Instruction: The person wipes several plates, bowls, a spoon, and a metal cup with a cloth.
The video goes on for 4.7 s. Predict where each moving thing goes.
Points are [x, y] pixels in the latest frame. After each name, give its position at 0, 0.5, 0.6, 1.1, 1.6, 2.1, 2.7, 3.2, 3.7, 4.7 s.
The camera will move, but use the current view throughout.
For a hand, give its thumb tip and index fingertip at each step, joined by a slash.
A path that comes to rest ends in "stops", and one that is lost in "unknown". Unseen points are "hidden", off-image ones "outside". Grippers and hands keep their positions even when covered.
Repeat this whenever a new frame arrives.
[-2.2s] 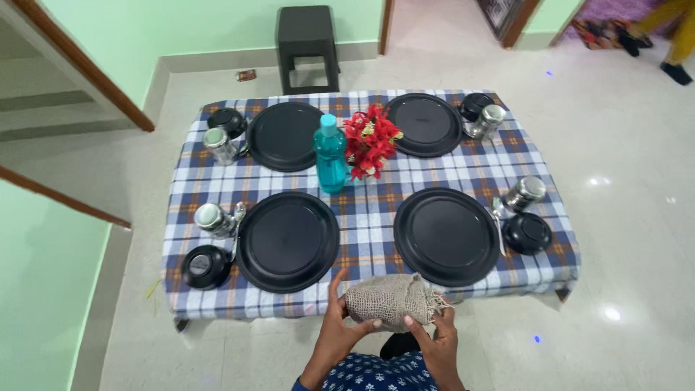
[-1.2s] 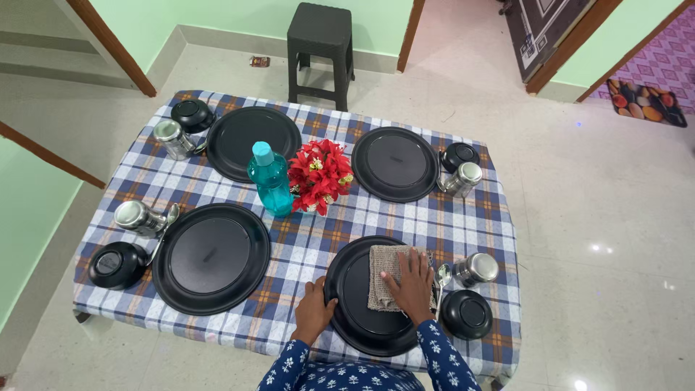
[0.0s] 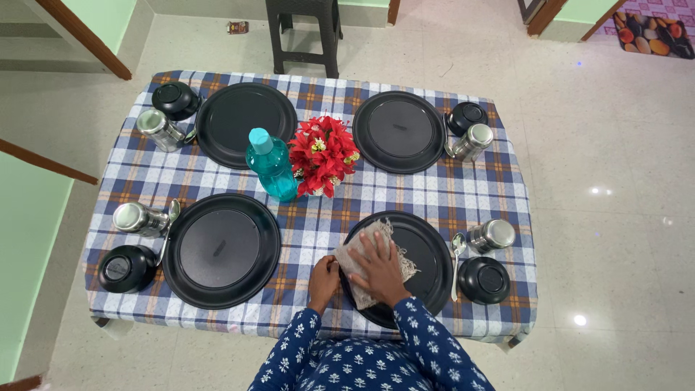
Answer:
beige woven cloth: [371, 264] [405, 257] [392, 268] [395, 287] [384, 276] [428, 245] [476, 239] [465, 232] [417, 262] [427, 231]
black plate: [396, 269] [396, 269] [396, 269] [396, 269] [391, 268] [393, 277] [417, 185] [393, 250] [370, 241] [423, 268]
left hand: [337, 263]/[337, 257] [345, 257]/[341, 256] [345, 259]/[341, 257] [346, 259]/[339, 255] [350, 238]/[356, 250] [371, 278]/[371, 279] [322, 229]/[348, 207] [342, 228]/[344, 235] [316, 238]/[316, 259] [371, 318]/[366, 281]
right hand: [350, 275]/[349, 249] [383, 258]/[392, 235] [371, 272]/[377, 247] [375, 293]/[382, 268] [368, 279]/[372, 250] [430, 215]/[425, 204] [485, 210]/[482, 209] [473, 210]/[474, 191] [403, 275]/[402, 244] [473, 236]/[455, 228]

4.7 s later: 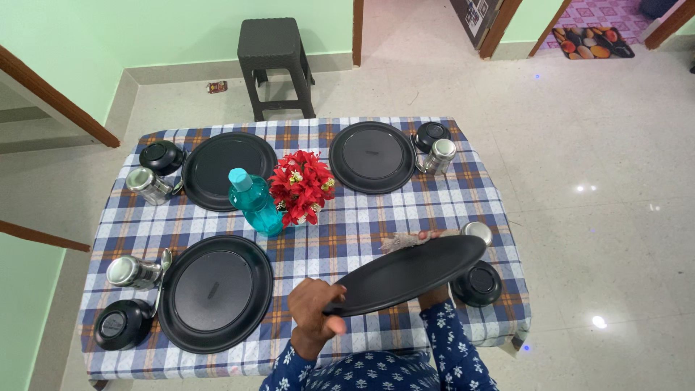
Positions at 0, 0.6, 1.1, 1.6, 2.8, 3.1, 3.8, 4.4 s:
beige woven cloth: [405, 241] [467, 258] [391, 245] [379, 278] [413, 218] [421, 220] [408, 226] [392, 229]
black plate: [404, 276] [373, 275] [391, 275] [367, 244] [387, 266] [394, 281] [371, 252] [368, 258]
left hand: [351, 324]/[346, 292] [314, 288]/[332, 279] [335, 280]/[356, 276] [318, 274]/[333, 260] [367, 323]/[365, 263] [369, 343]/[368, 270] [349, 302]/[356, 267] [306, 267]/[328, 260]
right hand: [447, 240]/[430, 235] [497, 223]/[472, 217] [350, 261]/[345, 228] [357, 286]/[360, 253] [422, 182]/[411, 184] [435, 189]/[430, 199] [428, 190]/[429, 184] [365, 221]/[365, 212]

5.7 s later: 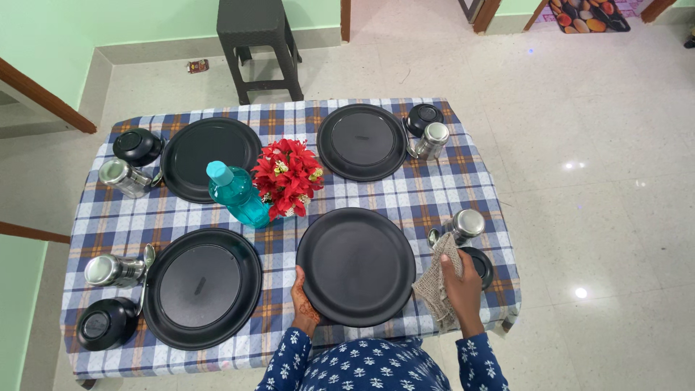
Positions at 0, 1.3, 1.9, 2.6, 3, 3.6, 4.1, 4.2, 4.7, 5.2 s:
beige woven cloth: [438, 282] [547, 307] [518, 278] [463, 253] [457, 295] [500, 271] [490, 247] [492, 245] [481, 290] [549, 278]
black plate: [356, 266] [396, 268] stops
small black bowl: [475, 268] [514, 267] [501, 276] [468, 279] [512, 276] [555, 266] [501, 284] [502, 282] [534, 266] [489, 265]
left hand: [296, 268]/[319, 263] [492, 297]/[494, 260] [444, 271]/[450, 263] [419, 247]/[423, 250] [460, 277]/[446, 241] [492, 281]/[477, 235] [438, 245]/[457, 261] [437, 247]/[457, 261] [456, 263]/[461, 234] [418, 272]/[439, 258]
right hand: [443, 257]/[453, 249] [590, 296]/[560, 280] [565, 271]/[526, 255] [480, 271]/[456, 270] [463, 302]/[440, 282] [489, 273]/[485, 247] [477, 275]/[478, 263] [475, 275]/[475, 261] [473, 267]/[458, 253] [551, 276]/[545, 262]

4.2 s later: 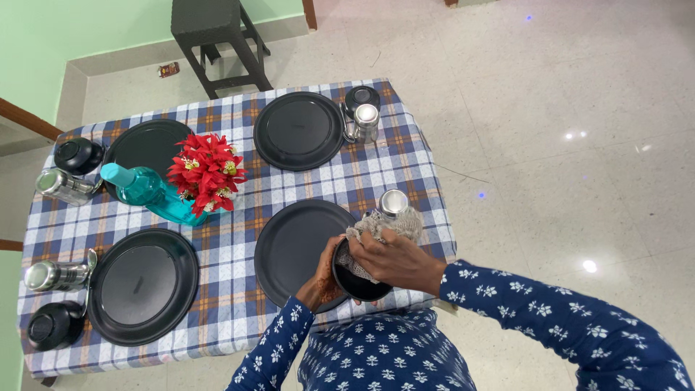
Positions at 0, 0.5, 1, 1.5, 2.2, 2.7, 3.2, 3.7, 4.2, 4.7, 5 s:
beige woven cloth: [382, 232] [370, 278] [441, 261] [396, 284] [367, 266] [368, 262] [369, 265] [360, 259] [359, 283] [362, 285] [372, 274]
small black bowl: [362, 269] [352, 252] [351, 252] [356, 275] [336, 278] [346, 264] [329, 254] [335, 256] [340, 261] [341, 261] [347, 253]
left hand: [339, 237]/[368, 250] [333, 252]/[353, 223] [319, 264]/[346, 248] [347, 286]/[333, 263] [297, 279]/[320, 285] [314, 259]/[339, 258] [302, 252]/[319, 242] [309, 261]/[327, 258] [306, 243]/[325, 257] [296, 275]/[315, 280] [307, 236]/[331, 234]
right hand: [365, 263]/[365, 249] [358, 256]/[354, 242] [441, 259]/[440, 245] [391, 268]/[393, 244] [361, 261]/[362, 260] [376, 251]/[366, 230] [346, 314]/[338, 300] [328, 288]/[314, 273] [372, 260]/[362, 234] [374, 220]/[348, 222] [395, 230]/[376, 231]

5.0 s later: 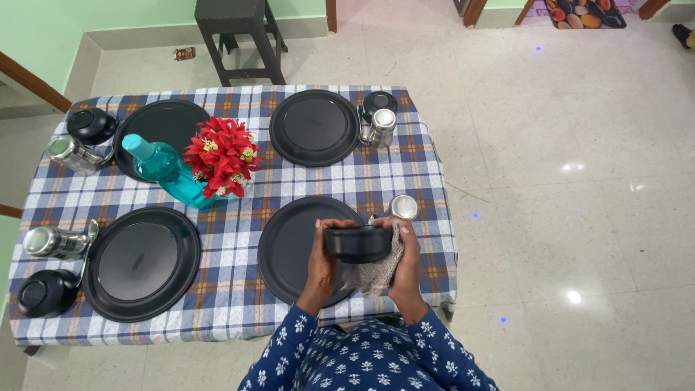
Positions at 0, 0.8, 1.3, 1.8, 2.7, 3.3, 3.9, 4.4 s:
beige woven cloth: [378, 266] [424, 301] [441, 286] [448, 298] [467, 305] [398, 290] [409, 308] [402, 297]
small black bowl: [357, 242] [397, 267] [416, 264] stops
metal spoon: [376, 224] [376, 224] [376, 224] [383, 239] [365, 221] [376, 288] [379, 286] [374, 281]
left hand: [317, 223]/[339, 224] [374, 254]/[377, 240] [401, 267]/[403, 242] [384, 250]/[380, 244] [358, 237]/[355, 238] [372, 299]/[377, 295] [361, 295]/[365, 291] [357, 285]/[363, 284]
right hand: [405, 225]/[386, 225] [421, 257]/[404, 254] [429, 272]/[433, 257] [439, 270]/[444, 263] [456, 278]/[463, 269] [390, 288]/[388, 260] [392, 297]/[387, 279] [390, 265]/[386, 259]

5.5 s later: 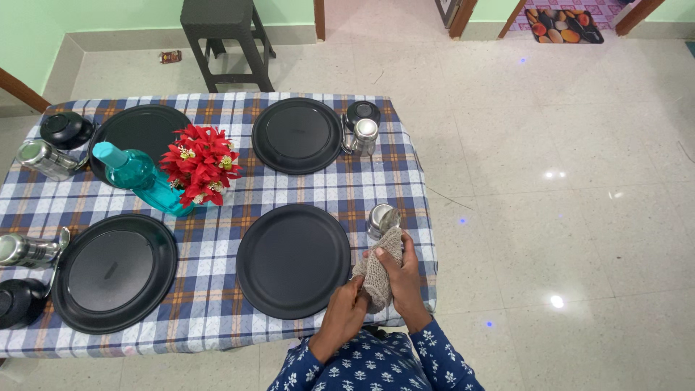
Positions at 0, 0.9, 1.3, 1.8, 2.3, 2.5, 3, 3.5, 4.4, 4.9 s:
beige woven cloth: [379, 269] [367, 306] [385, 299] [427, 300] [444, 293] [452, 294] [478, 248] [386, 273] [389, 307] [372, 291]
metal spoon: [379, 245] [333, 258] [359, 260] [361, 262] [363, 278] stops
steel cup: [382, 220] [382, 220] [382, 220] [382, 220] [379, 223] [388, 212] [369, 231] [365, 243] [379, 243] [368, 256]
left hand: [364, 291]/[368, 290] [332, 253]/[339, 255] [366, 266]/[369, 269] [367, 277]/[354, 276] [382, 245]/[395, 213] [388, 230]/[384, 199] [348, 224]/[349, 213] [342, 229]/[353, 223] [356, 256]/[355, 216] [372, 256]/[352, 230]
right hand: [381, 249]/[390, 232] [353, 296]/[365, 249] [376, 288]/[389, 253] [426, 284]/[444, 264] [499, 284]/[472, 265] [502, 287]/[460, 273] [493, 256]/[512, 227] [365, 294]/[377, 255] [395, 274]/[381, 245] [362, 295]/[358, 265]

